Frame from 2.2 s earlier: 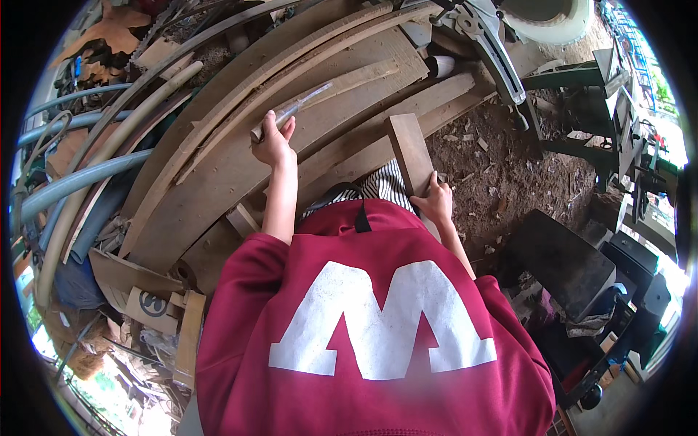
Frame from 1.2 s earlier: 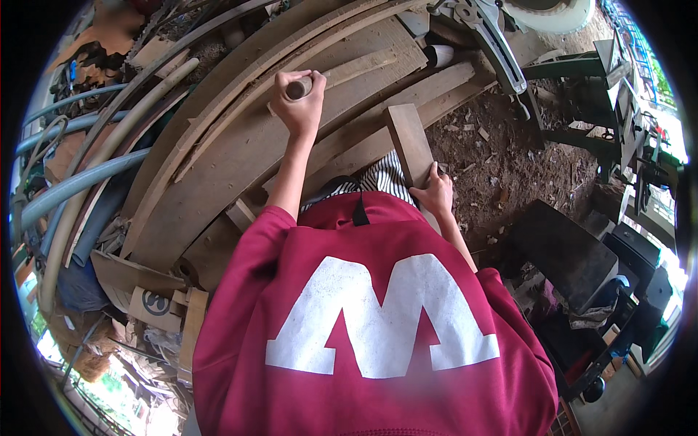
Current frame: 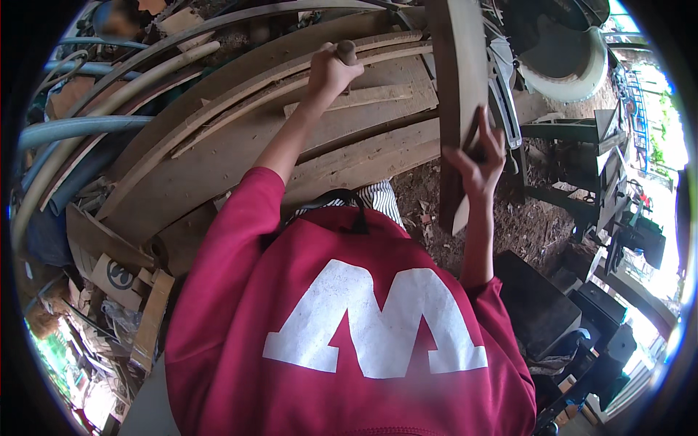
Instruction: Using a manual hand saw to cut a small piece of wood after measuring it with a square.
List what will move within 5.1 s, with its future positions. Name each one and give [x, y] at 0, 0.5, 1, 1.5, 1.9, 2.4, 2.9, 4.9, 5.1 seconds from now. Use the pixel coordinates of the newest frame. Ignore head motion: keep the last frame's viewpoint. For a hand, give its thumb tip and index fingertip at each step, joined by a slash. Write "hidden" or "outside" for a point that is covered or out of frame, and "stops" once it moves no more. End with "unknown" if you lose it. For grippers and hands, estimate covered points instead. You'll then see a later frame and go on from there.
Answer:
wooden-handled chisel: [347, 60] [417, 76] [423, 72] [420, 70] [414, 70] [416, 70] hidden [292, 103] [292, 100]
short wide wooden plank: [461, 109] [440, 46] [455, 55] outside [403, 22] [416, 11] [392, 45] [434, 141] [427, 151]
left hand: [358, 63]/[346, 60] [418, 80]/[403, 84] [421, 78]/[411, 78] [401, 61]/[401, 66] [395, 63]/[396, 64] [396, 64]/[402, 65] [390, 62]/[393, 67] [313, 98]/[310, 95] [313, 98]/[307, 91]
right hand: [446, 152]/[481, 109] [437, 140]/[475, 71] [448, 137]/[492, 76] [438, 77]/[473, 0] [408, 70]/[420, 16] [414, 59]/[434, 8] [401, 77]/[394, 27] [435, 171]/[448, 142] [420, 179]/[437, 151]

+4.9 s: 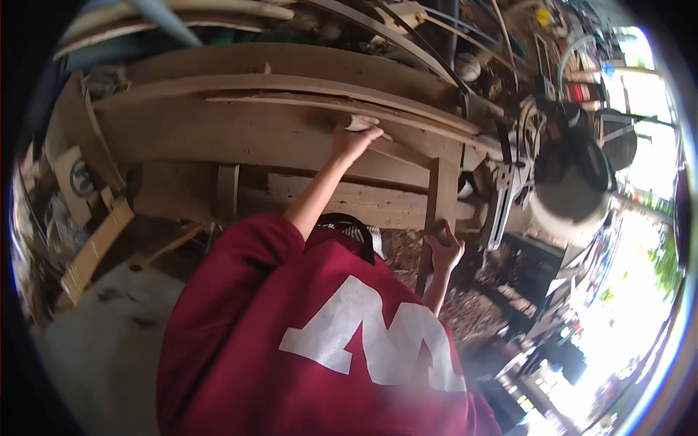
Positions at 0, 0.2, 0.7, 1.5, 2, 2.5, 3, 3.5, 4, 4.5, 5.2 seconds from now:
wooden-handled chisel: [368, 126] [375, 127] [378, 134] [379, 144] [316, 135] [313, 131] [311, 138] [311, 138] [311, 138] hidden hidden
short wide wooden plank: [441, 216] [431, 221] [424, 218] [419, 211] [411, 263] [408, 295] [470, 256] [502, 217] [500, 224] [503, 213] [503, 213]
left hand: [378, 131]/[376, 125] [380, 130]/[377, 121] [364, 131]/[362, 120] [353, 126]/[351, 112] [273, 110]/[280, 115] [275, 115]/[281, 127] [270, 119]/[271, 126] [193, 158]/[195, 157] [296, 165]/[290, 168] [440, 217]/[432, 214] [480, 295]/[476, 294]
right hand: [428, 240]/[451, 222] [413, 240]/[437, 224] [401, 239]/[422, 224] [403, 225]/[421, 207] [388, 276]/[422, 259] [386, 297]/[418, 294] [452, 267]/[471, 262] [494, 217]/[505, 223] [483, 241]/[494, 248] [368, 316]/[365, 322] [410, 328]/[406, 327]

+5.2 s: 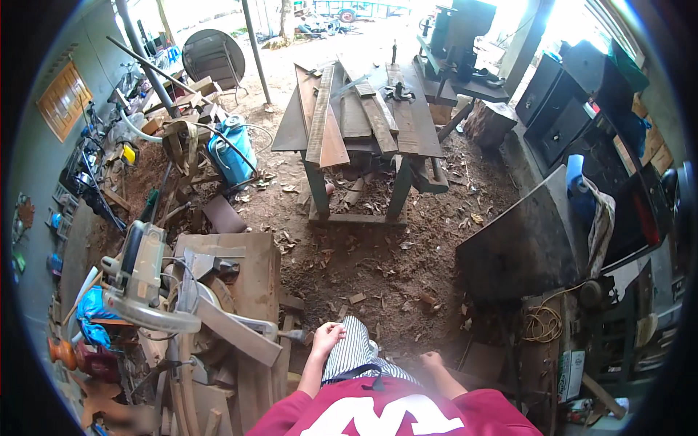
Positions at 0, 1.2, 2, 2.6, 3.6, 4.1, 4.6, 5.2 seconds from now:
long narrow wooden board: [321, 111] [321, 107] [320, 109] [320, 110] [346, 99] [368, 104] [364, 111] [364, 111]
metal try square: [347, 88] [347, 88] [347, 88] [354, 82] [406, 94] [371, 119] [367, 113] [367, 113]
left hand: [340, 326]/[342, 327] [319, 176]/[302, 167] [320, 177]/[307, 173] [318, 173]/[306, 173] [319, 156]/[307, 144] [341, 155]/[331, 150] [333, 106]/[336, 101] [313, 77]/[307, 79]
right hand: [420, 357]/[421, 357] [363, 149]/[362, 149] [346, 106]/[346, 109] [355, 91]/[356, 95] [410, 99]/[410, 102] [372, 119]/[373, 124] [367, 125]/[377, 123] [368, 146]/[376, 146]

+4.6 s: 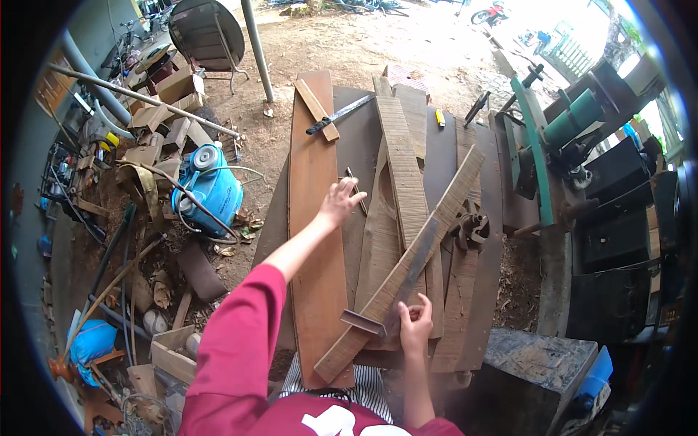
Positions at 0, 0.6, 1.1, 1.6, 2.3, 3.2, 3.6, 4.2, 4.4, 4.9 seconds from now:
metal try square: [407, 281] [407, 281] [413, 284] [420, 302] [439, 356] [439, 356] [411, 293] [424, 361] [394, 395] outside
yellow pencil: [357, 191] hidden hidden hidden hidden [467, 364] [278, 359] [332, 430] outside outside
black-handled hand saw: [339, 113] [352, 114] [327, 117] hidden hidden [483, 297] [280, 330] [293, 392] [313, 430] outside
left hand: [356, 206]/[362, 198] [332, 123]/[321, 123] [339, 146]/[334, 143] [452, 137]/[451, 139] outside/[477, 421] [446, 336]/[428, 338] [290, 345]/[287, 357] [335, 407]/[340, 408] [337, 430]/[346, 431] outside
right hand: [403, 305]/[420, 296] [392, 351]/[405, 342] [372, 339]/[383, 338] [286, 353]/[283, 330] outside [381, 360]/[382, 354] [383, 320]/[396, 318] [416, 353]/[414, 351] [410, 378]/[409, 377] [293, 435]/[293, 433]

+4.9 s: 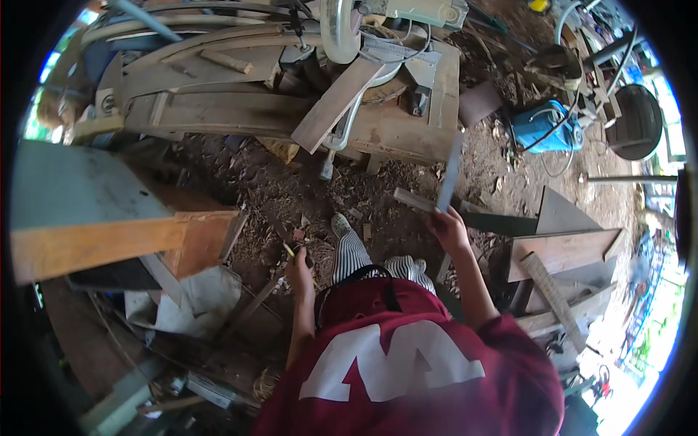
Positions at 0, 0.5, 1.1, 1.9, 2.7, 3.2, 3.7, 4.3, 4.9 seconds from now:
metal try square: [447, 183] [435, 140] [437, 133] [437, 133] [437, 133] [437, 133] hidden hidden hidden
yellow pencil: [289, 251] [275, 241] [328, 242] [421, 115] hidden hidden hidden hidden hidden
black-handled hand saw: [288, 240] [277, 203] [373, 195] [458, 246] [401, 257] [342, 166] [280, 126] [268, 96] [251, 89]
small pale wooden stick: [226, 61] [226, 61] [226, 61] [226, 61] [226, 61] [226, 61] [226, 61] [232, 67] [245, 71]
left hand: [302, 248]/[306, 251] [284, 241]/[286, 249] [337, 238]/[336, 237] [427, 129]/[418, 121] [270, 268]/[276, 275] [251, 211]/[251, 212] [225, 86]/[226, 82] [224, 72]/[228, 62] [242, 86]/[243, 74]
right hand: [440, 209]/[439, 208] [417, 159]/[417, 162] [364, 214]/[351, 209] [444, 248]/[439, 248] [406, 238]/[403, 242] [325, 208]/[324, 214] [262, 154]/[260, 160] [244, 125]/[243, 127] [239, 113]/[241, 113]

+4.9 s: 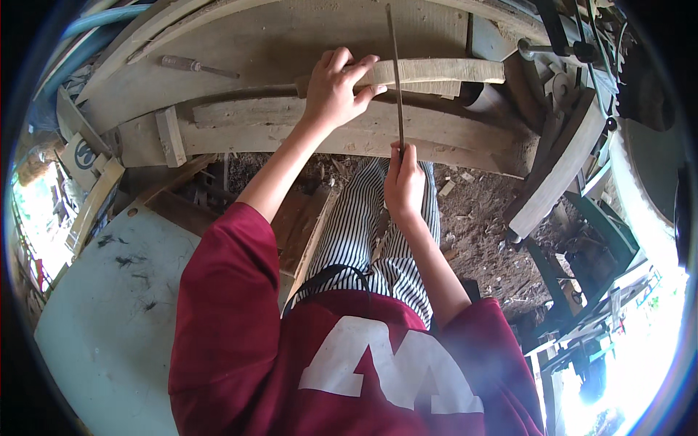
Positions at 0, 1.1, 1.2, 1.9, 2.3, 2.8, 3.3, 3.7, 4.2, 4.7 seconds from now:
black-handled hand saw: [398, 93] [405, 88] [406, 87] [406, 99] [408, 97] [413, 82] [415, 77] [421, 83] [451, 174] [420, 112]
left hand: [379, 87]/[373, 61] [354, 51]/[349, 36] [355, 51]/[349, 34] [349, 49]/[334, 18] [352, 49]/[331, 20] [359, 49]/[345, 12] [360, 47]/[342, 10] [360, 46]/[340, 6] [359, 47]/[342, 10] [364, 47]/[351, 12]
right hand: [396, 153]/[398, 151] [404, 146]/[409, 155] [405, 143]/[410, 153] [406, 148]/[408, 157] [408, 134]/[408, 145] [411, 125]/[410, 141] [413, 132]/[413, 145] [419, 141]/[420, 154] [421, 219]/[415, 224] [415, 154]/[424, 157]

